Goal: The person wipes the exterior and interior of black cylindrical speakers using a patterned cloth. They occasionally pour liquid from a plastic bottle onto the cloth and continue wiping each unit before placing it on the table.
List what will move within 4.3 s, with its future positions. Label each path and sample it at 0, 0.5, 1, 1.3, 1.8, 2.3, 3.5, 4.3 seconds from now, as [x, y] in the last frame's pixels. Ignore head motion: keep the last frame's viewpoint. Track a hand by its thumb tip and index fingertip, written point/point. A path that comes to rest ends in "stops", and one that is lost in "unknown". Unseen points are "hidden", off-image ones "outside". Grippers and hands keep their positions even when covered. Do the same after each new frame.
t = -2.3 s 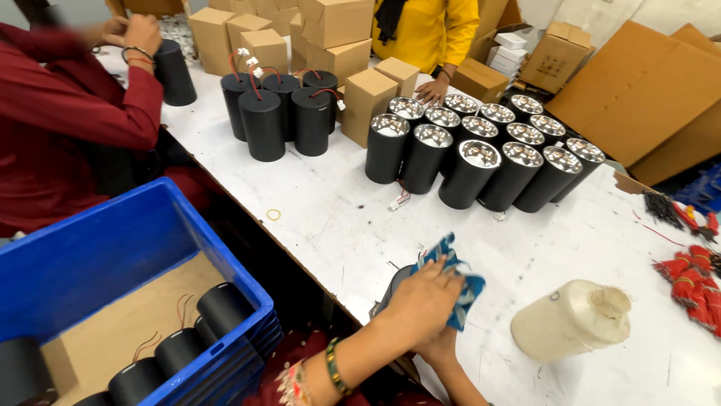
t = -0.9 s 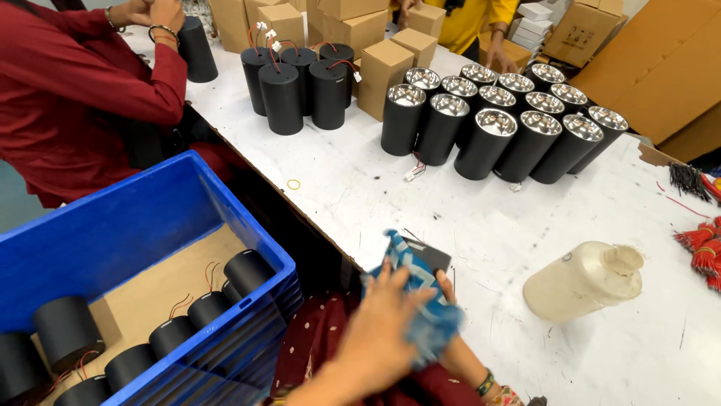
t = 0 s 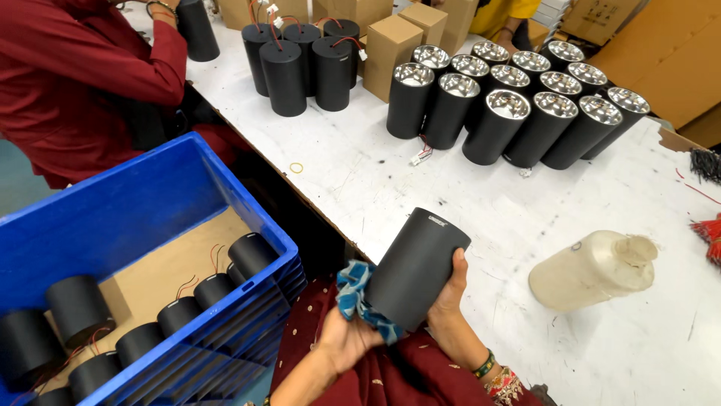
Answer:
blue patterned cloth: [358, 295] [363, 296] [354, 300] [421, 351] [357, 266] [376, 281] [390, 300] [330, 285]
black cylindrical speaker: [416, 271] [412, 279] [407, 286] [412, 285] [447, 253] [443, 260] [454, 268] [468, 269]
left hand: [358, 287]/[389, 287] [364, 312]/[369, 286] [366, 307]/[360, 282] [401, 325]/[417, 338] [341, 283]/[338, 253] [429, 340]/[403, 283] [418, 326]/[421, 307] [313, 275]/[317, 257]
right hand: [461, 251]/[425, 239] [469, 254]/[422, 239] [473, 255]/[424, 239] [483, 270]/[439, 220] [513, 235]/[472, 214] [508, 250]/[469, 228] [525, 253]/[471, 225] [524, 256]/[477, 234]

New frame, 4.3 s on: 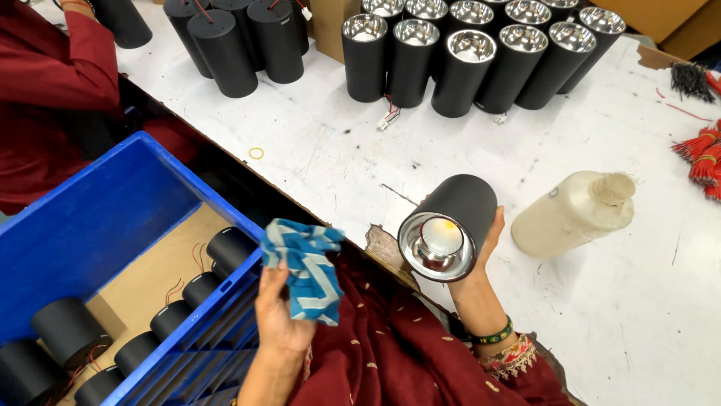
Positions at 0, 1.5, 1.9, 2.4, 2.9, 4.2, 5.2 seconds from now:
blue patterned cloth: [304, 268] [395, 323] [377, 309] [369, 316] [354, 327] [338, 286] [368, 268]
black cylindrical speaker: [448, 227] [434, 234] [426, 236] [404, 249] [379, 251] [409, 240] [390, 248]
left hand: [284, 261]/[286, 241] [388, 322]/[397, 308] [375, 303]/[378, 292] [370, 281]/[355, 246] [337, 272]/[344, 292] [324, 279]/[328, 256] [380, 309]/[381, 284]
right hand: [503, 205]/[454, 190] [480, 207]/[430, 197] [469, 210]/[420, 203] [457, 221]/[410, 215] [429, 227]/[412, 217] [405, 279]/[419, 206] [390, 281]/[394, 215]

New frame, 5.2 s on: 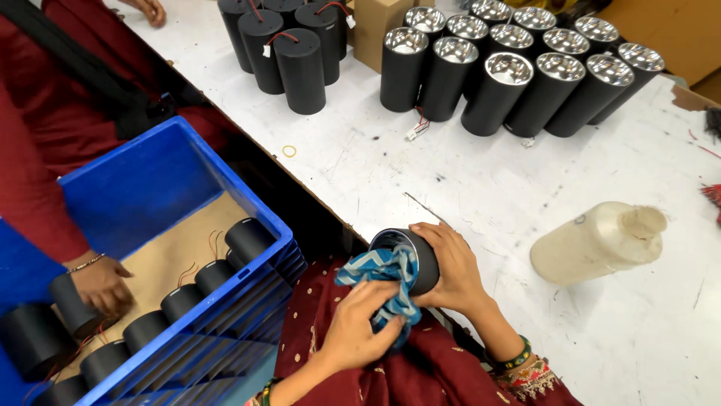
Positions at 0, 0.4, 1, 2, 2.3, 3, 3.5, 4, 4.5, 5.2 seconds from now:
blue patterned cloth: [385, 276] [341, 262] [250, 263] [250, 246] [255, 253] [261, 243] [259, 236] [263, 247] [403, 218] [496, 243]
black cylindrical speaker: [408, 259] [458, 226] [484, 135] [488, 83] [494, 76] stops
black cylindrical speaker: [301, 71] [301, 71] [301, 71] [301, 71] [301, 71] [287, 69] [318, 105] [469, 236] [476, 257] [460, 244]
left hand: [394, 318]/[397, 293] [323, 265]/[329, 254] [240, 259]/[233, 253] [254, 239]/[245, 237] [257, 243]/[245, 240] [274, 247]/[245, 237] [273, 239]/[248, 228] [271, 240]/[255, 231] [399, 211]/[393, 189] [527, 307]/[554, 278]
right hand: [405, 292]/[416, 228] [453, 226]/[485, 197] [459, 138]/[520, 121] [462, 87]/[514, 75] [471, 78]/[513, 84] [267, 75]/[310, 31] [308, 107]/[350, 67] [458, 255]/[508, 199] [459, 293]/[508, 233] [458, 291]/[477, 250]

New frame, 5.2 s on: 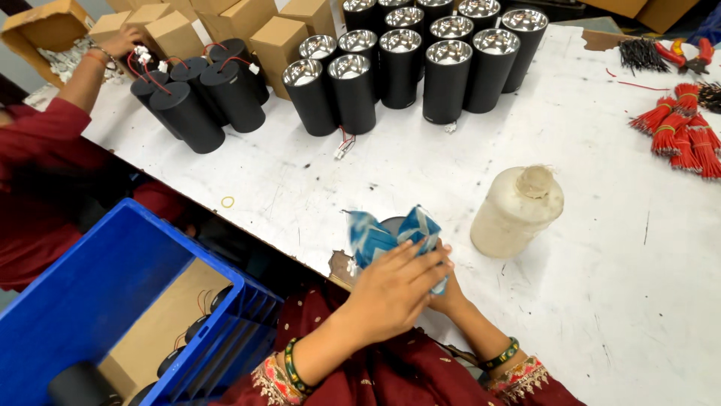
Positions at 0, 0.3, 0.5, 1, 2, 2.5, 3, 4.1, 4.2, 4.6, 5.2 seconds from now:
blue patterned cloth: [389, 239] [392, 234] [398, 230] [390, 228] [403, 204] [327, 249] [282, 310] [358, 298] [367, 294] [380, 293] [377, 298]
black cylindrical speaker: [397, 239] [403, 230] [399, 231] [412, 224] [416, 248] [380, 253] [379, 234] [365, 222] stops
translucent plastic bottle: [516, 211] [516, 211] [516, 211] [516, 211] [516, 211] [516, 211] [516, 211] [451, 225] [451, 220] [454, 204] [446, 183]
left hand: [429, 294]/[447, 260] [430, 287]/[449, 257] [434, 277]/[447, 245] [431, 262]/[436, 243] [400, 187]/[423, 197] [342, 286]/[343, 252] [258, 303]/[273, 286] [331, 276]/[353, 259] [338, 273]/[360, 257] [349, 263]/[375, 247] [347, 271]/[371, 255]
right hand: [401, 286]/[410, 242] [405, 274]/[408, 242] [404, 268]/[409, 235] [404, 270]/[414, 238] [404, 283]/[427, 231] [406, 243]/[375, 231] [373, 250]/[407, 211] [425, 250]/[451, 211] [420, 245]/[423, 216] [422, 231]/[393, 234] [412, 217]/[375, 236]

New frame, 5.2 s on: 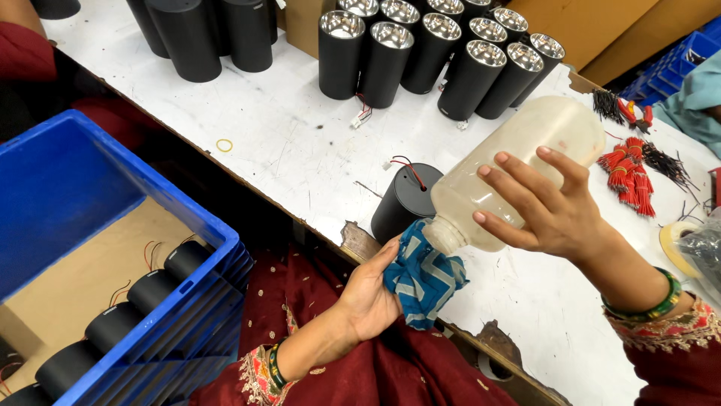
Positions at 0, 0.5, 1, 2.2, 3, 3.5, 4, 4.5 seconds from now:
blue patterned cloth: [424, 274] [420, 273] [432, 271] [432, 278] [428, 278] [429, 277] [374, 278] [250, 273]
translucent plastic bottle: [516, 173] [531, 153] [528, 155] [540, 128] [511, 159] [515, 175] [524, 205] [550, 226]
left hand: [395, 245]/[419, 232] [391, 245]/[414, 232] [401, 236]/[426, 224] [401, 247]/[423, 235] [396, 235]/[420, 220] [397, 239]/[419, 225] [338, 249]/[362, 245] [206, 265]/[227, 249]
right hand: [489, 199]/[475, 209] [493, 191]/[481, 210] [474, 223]/[478, 225] [493, 179]/[480, 191] [467, 225]/[461, 238] [494, 202]/[486, 208] [500, 216]/[571, 183] [529, 235]/[613, 241]

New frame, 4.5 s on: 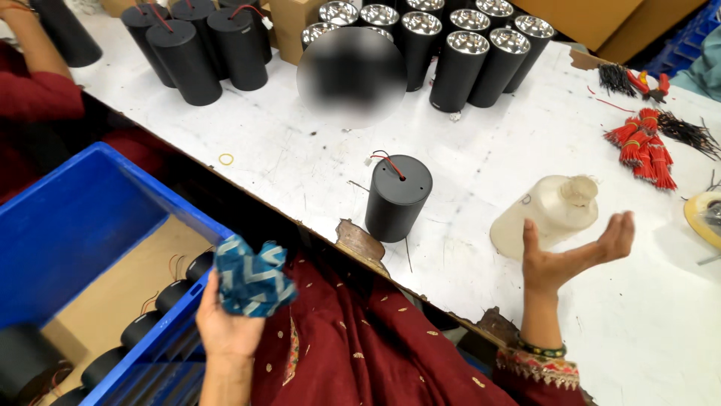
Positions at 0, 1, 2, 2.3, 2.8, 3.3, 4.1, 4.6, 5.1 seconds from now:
blue patterned cloth: [254, 277] [337, 210] [355, 216] [345, 229] [325, 181] [356, 203] [337, 281] [338, 241] [345, 235]
black cylindrical speaker: [398, 197] [420, 231] [415, 233] [390, 244] [385, 265] [380, 262] [387, 242] [388, 232] [395, 230]
left hand: [212, 272]/[230, 256] [330, 209]/[318, 175] [347, 196]/[357, 193] [350, 188]/[352, 210] [300, 152]/[323, 163] [367, 186]/[372, 159] [327, 253]/[346, 246] [381, 262]/[385, 223] [393, 260]/[383, 213]
right hand: [529, 222]/[614, 221] [441, 236]/[466, 199] [432, 251]/[454, 219] [459, 242]/[417, 233] [429, 233]/[396, 239] [422, 233]/[386, 231] [437, 229]/[400, 215] [418, 227]/[380, 221] [432, 223]/[384, 220]

